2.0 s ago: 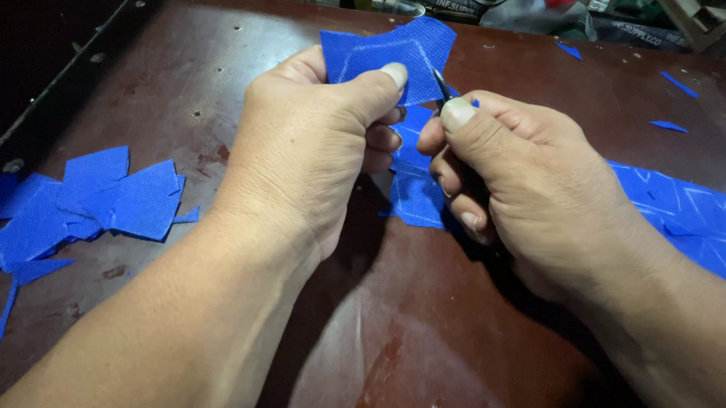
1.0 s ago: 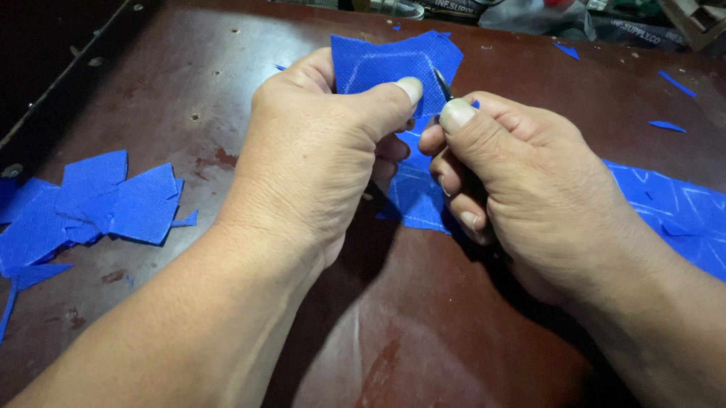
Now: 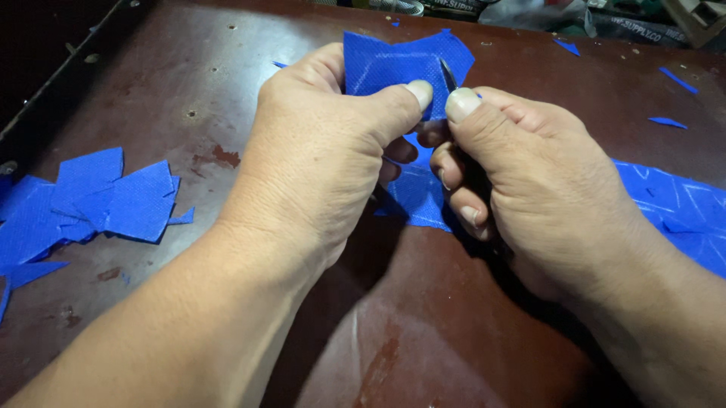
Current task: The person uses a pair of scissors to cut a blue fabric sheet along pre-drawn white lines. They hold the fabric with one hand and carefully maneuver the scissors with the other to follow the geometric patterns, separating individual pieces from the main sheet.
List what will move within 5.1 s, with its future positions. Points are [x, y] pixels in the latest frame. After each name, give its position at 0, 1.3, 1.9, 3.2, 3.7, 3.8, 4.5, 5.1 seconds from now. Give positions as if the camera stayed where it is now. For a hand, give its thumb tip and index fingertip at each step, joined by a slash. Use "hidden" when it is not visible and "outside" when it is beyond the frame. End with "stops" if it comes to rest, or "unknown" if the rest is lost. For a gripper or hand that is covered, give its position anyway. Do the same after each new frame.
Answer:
black thread snips (scissors): [467, 147] [468, 149] [470, 147] [497, 148] [482, 157] [483, 157] [461, 159] [459, 162]
small blue fabric piece with white outline: [405, 70] [414, 79] [419, 84] [393, 86] [389, 64] [390, 63] [384, 51] [400, 62]
left hand: [423, 90]/[411, 88] [430, 98]/[418, 101] [432, 90]/[420, 104] [403, 114]/[382, 85] [403, 81]/[392, 90] [408, 81]/[384, 97] [398, 69]/[396, 84] [408, 65]/[388, 104]
right hand: [451, 93]/[436, 141] [449, 94]/[457, 147] [453, 90]/[454, 142] [519, 61]/[447, 103] [486, 96]/[436, 97] [488, 89]/[470, 100] [455, 102]/[427, 144] [450, 103]/[418, 143]

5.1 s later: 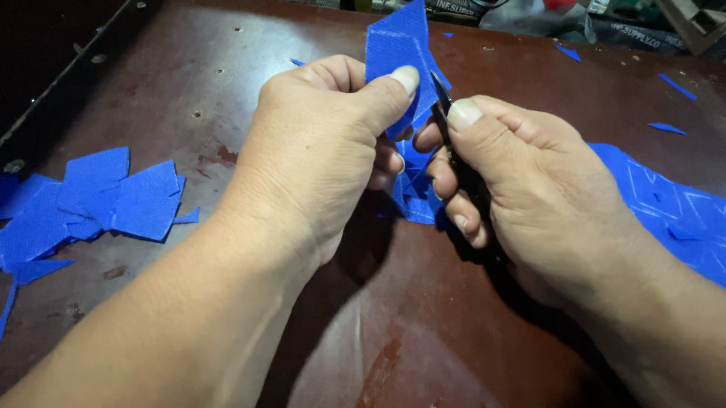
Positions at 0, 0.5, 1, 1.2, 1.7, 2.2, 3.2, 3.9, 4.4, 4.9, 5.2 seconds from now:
small blue fabric piece with white outline: [405, 66] [404, 68] [408, 68] [409, 70] [408, 70] [412, 83] [420, 86] [422, 92] [427, 100] [429, 106] [432, 111]
left hand: [412, 69]/[392, 107] [410, 72]/[388, 109] [416, 73]/[393, 112] [416, 73]/[394, 113] [416, 75]/[393, 112] [401, 46]/[386, 95] [418, 69]/[401, 105] [424, 74]/[400, 108] [431, 84]/[405, 119] [428, 75]/[402, 118] [429, 80]/[410, 118]
right hand: [454, 106]/[422, 145] [457, 105]/[424, 145] [452, 103]/[425, 144] [452, 103]/[426, 145] [453, 105]/[428, 146] [450, 106]/[431, 151] [454, 100]/[452, 168] [455, 101]/[454, 153] [456, 100]/[459, 159] stops

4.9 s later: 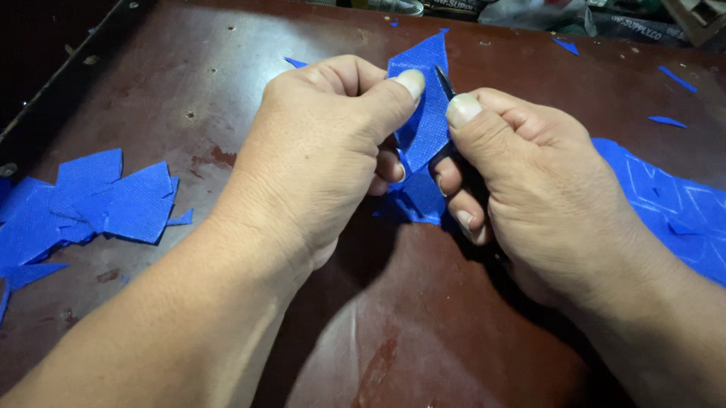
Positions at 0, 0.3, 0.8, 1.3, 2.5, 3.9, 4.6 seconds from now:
black thread snips (scissors): [466, 161] [467, 161] [467, 161] [469, 161] [485, 153] [466, 165] [465, 162]
small blue fabric piece with white outline: [422, 102] [425, 107] [424, 107] [431, 113] [419, 122] [414, 93] [418, 97]
left hand: [420, 71]/[394, 115] [422, 76]/[403, 115] [421, 75]/[401, 117] [431, 82]/[405, 126] [408, 122]/[395, 119] [402, 82]/[392, 99] [407, 87]/[398, 105]
right hand: [449, 101]/[457, 160] [450, 99]/[454, 157] [450, 99]/[453, 154] [453, 96]/[452, 153] [491, 82]/[443, 119] [459, 100]/[422, 134] [452, 103]/[426, 137]

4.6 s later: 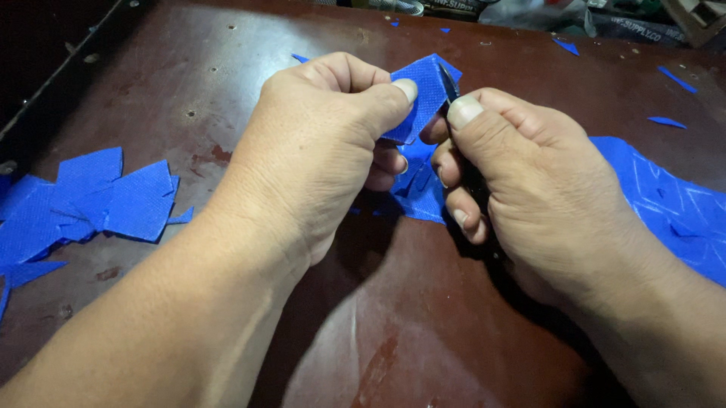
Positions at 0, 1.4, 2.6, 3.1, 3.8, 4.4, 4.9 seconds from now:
black thread snips (scissors): [466, 161] [470, 159] [476, 154] [497, 152] [491, 154] [499, 152] [485, 163]
small blue fabric piece with white outline: [420, 95] [433, 105] [430, 102] [409, 80] [409, 87] [414, 69] [240, 66]
left hand: [409, 86]/[399, 103] [428, 95]/[408, 116] [426, 91]/[406, 114] [402, 112]/[403, 77] [405, 103]/[387, 61] [384, 98]/[388, 73] [206, 69]/[225, 35]
right hand: [453, 101]/[427, 135] [457, 99]/[457, 155] [464, 91]/[460, 151] [507, 78]/[464, 90] [494, 86]/[454, 103] [506, 79]/[460, 91] [491, 104]/[438, 103]

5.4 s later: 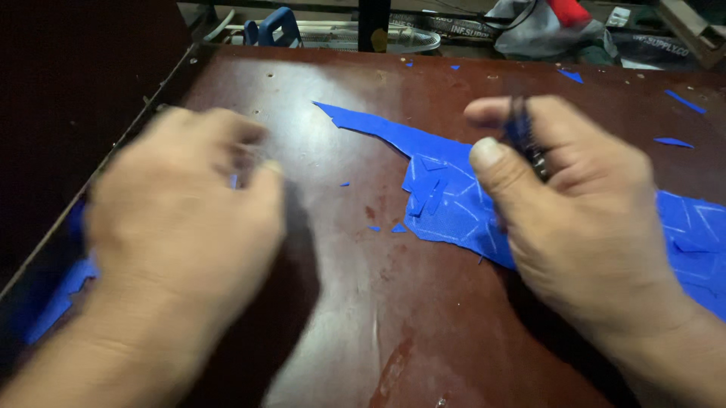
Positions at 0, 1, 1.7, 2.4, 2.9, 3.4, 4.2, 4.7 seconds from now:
black thread snips (scissors): [526, 142] [469, 196] [538, 156] [543, 141] [572, 126] [552, 126] [524, 145] [502, 165]
small blue fabric piece with white outline: [249, 146] [199, 198] stops
long blue fabric sheet with white lines: [567, 221] [567, 221] [567, 221] [567, 221] [567, 221] [567, 221] [582, 196] [577, 188]
small blue fabric scrap: [427, 197] hidden [431, 184] [430, 144] [317, 67] [299, 182] stops
left hand: [267, 169]/[263, 143] [421, 202]/[405, 188] [440, 205]/[412, 189] [429, 167]/[420, 152] [303, 123]/[326, 123] [443, 161]/[392, 163] [405, 111]/[376, 126] [389, 134]/[365, 128]
right hand: [482, 146]/[468, 119] [452, 210]/[451, 178] [549, 114]/[531, 132] [509, 137]/[504, 149] [533, 129]/[521, 132] [518, 128]/[502, 134] [492, 161]/[472, 153] [484, 168]/[461, 140]

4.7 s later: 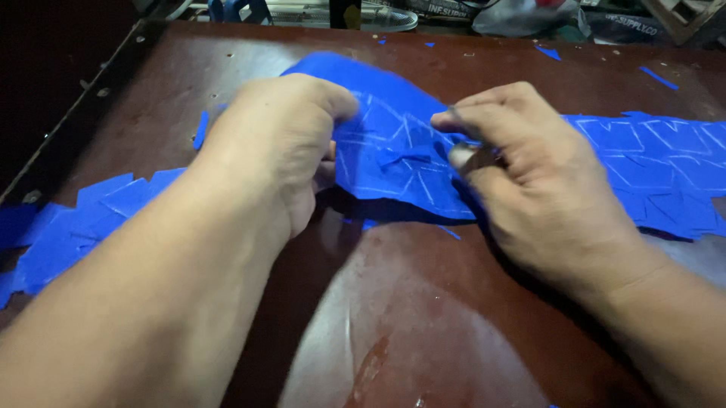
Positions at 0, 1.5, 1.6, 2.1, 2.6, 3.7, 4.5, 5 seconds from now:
black thread snips (scissors): [476, 147] [627, 117] [628, 117] [617, 124] [614, 129] [603, 163] [546, 95] [654, 82]
long blue fabric sheet with white lines: [556, 170] [611, 169] [610, 168] [602, 177] [599, 177] [553, 197] [528, 154] [642, 113]
small blue fabric scrap: [256, 173] [256, 173] [256, 173] [287, 149] [360, 131] [360, 131] hidden hidden
left hand: [354, 116]/[326, 110] [372, 351]/[316, 239] [389, 380]/[310, 252] [410, 263]/[337, 175] outside [310, 101]/[323, 91] [330, 124]/[328, 106] [339, 144]/[342, 142]
right hand: [458, 151]/[433, 121] [600, 120]/[604, 148] [597, 122]/[600, 139] [591, 134]/[596, 140] [588, 138]/[596, 143] [556, 160]/[533, 116] [533, 105]/[498, 80] [637, 92]/[622, 90]

